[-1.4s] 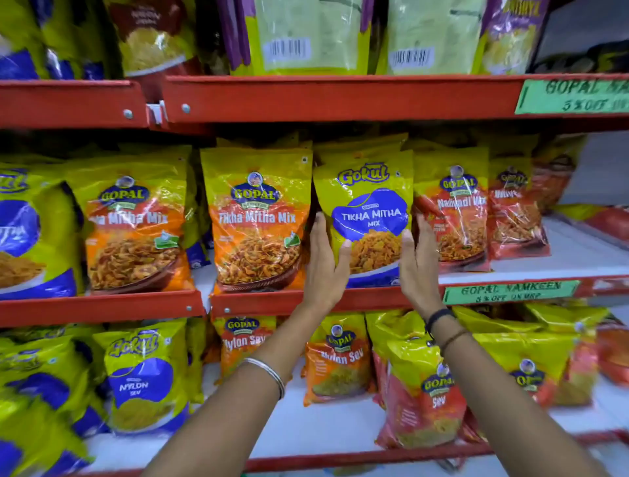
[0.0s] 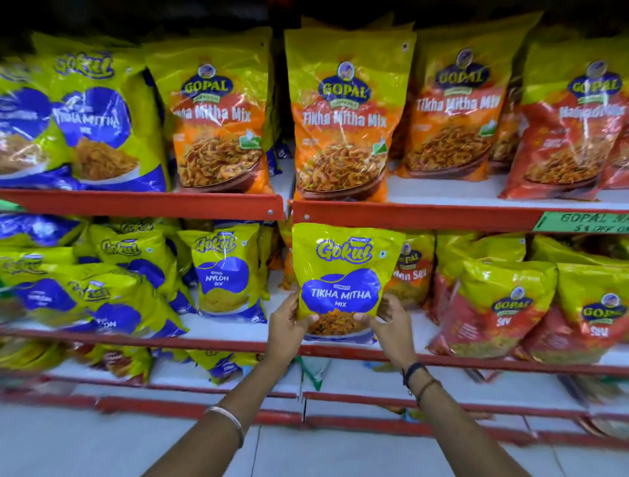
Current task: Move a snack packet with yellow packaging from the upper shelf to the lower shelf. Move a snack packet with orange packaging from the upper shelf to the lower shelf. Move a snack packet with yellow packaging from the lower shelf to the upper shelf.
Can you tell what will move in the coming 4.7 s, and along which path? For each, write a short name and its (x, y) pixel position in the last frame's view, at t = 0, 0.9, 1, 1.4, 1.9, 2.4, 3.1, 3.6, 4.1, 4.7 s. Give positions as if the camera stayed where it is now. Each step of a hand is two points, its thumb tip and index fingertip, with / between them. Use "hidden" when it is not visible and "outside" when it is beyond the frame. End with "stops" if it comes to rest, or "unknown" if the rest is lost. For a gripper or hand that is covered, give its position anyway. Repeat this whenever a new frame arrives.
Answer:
yellow and blue Gokul Tikha Mitha Mix packet: (341, 283) (313, 283) (313, 283) (313, 283) (313, 283) (313, 283) (313, 283) (313, 283) (313, 283) (315, 277)
orange Gopal Tikha Mitha Mix packet: (214, 118) (214, 118) (214, 118) (216, 118) (243, 114) (343, 213) (463, 124) stops
left hand: (317, 318)/(312, 293) (259, 237)/(255, 220) (226, 196)/(217, 177) (196, 159)/(191, 151) (222, 183)/(207, 154) (322, 256)/(317, 241) (424, 193)/(415, 163) (436, 159)/(416, 136) (353, 229)/(344, 204) (304, 308)/(293, 292)
right hand: (355, 318)/(369, 300) (320, 241)/(325, 233) (299, 201)/(303, 194) (237, 160)/(263, 144) (289, 175)/(308, 147) (381, 256)/(392, 235) (498, 187)/(521, 158) (493, 164)/(499, 173) (412, 244)/(415, 228) (330, 305)/(335, 285)

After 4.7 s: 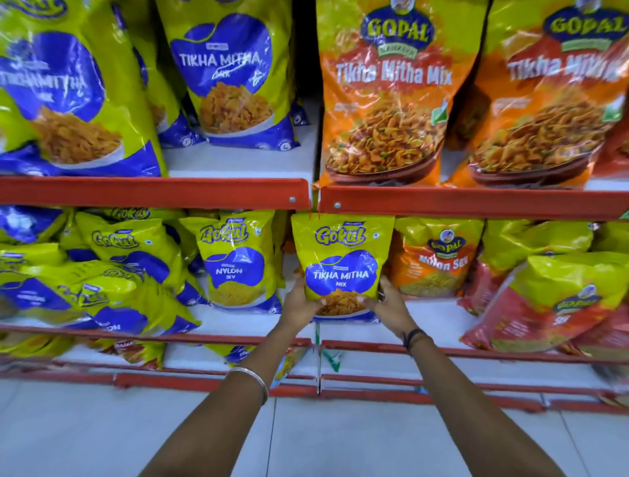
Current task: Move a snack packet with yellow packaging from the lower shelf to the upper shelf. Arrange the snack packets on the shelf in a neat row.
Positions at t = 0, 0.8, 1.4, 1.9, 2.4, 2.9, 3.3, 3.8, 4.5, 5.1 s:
yellow and blue Gokul Tikha Mitha Mix packet: (341, 267) (276, 240) (220, 123) (217, 81) (227, 85) (219, 78) stops
orange Gopal Tikha Mitha Mix packet: (555, 84) (555, 84) (555, 84) (555, 84) (555, 84) (555, 84) (555, 84) (555, 84) (539, 85) (556, 76)
left hand: (330, 302)/(314, 282) (242, 275)/(234, 246) (178, 196)/(145, 153) (178, 119)/(157, 93) (159, 1)/(154, 10) (212, 97)/(189, 39) (278, 103)/(256, 36) (390, 103)/(379, 46) outside/(491, 9) (528, 149)/(530, 97)
right hand: (358, 298)/(363, 274) (300, 292)/(309, 260) (259, 198)/(273, 160) (241, 130)/(264, 95) outside/(287, 8) (237, 100)/(247, 45) (333, 97)/(355, 37) (423, 106)/(439, 58) outside (548, 141)/(591, 87)

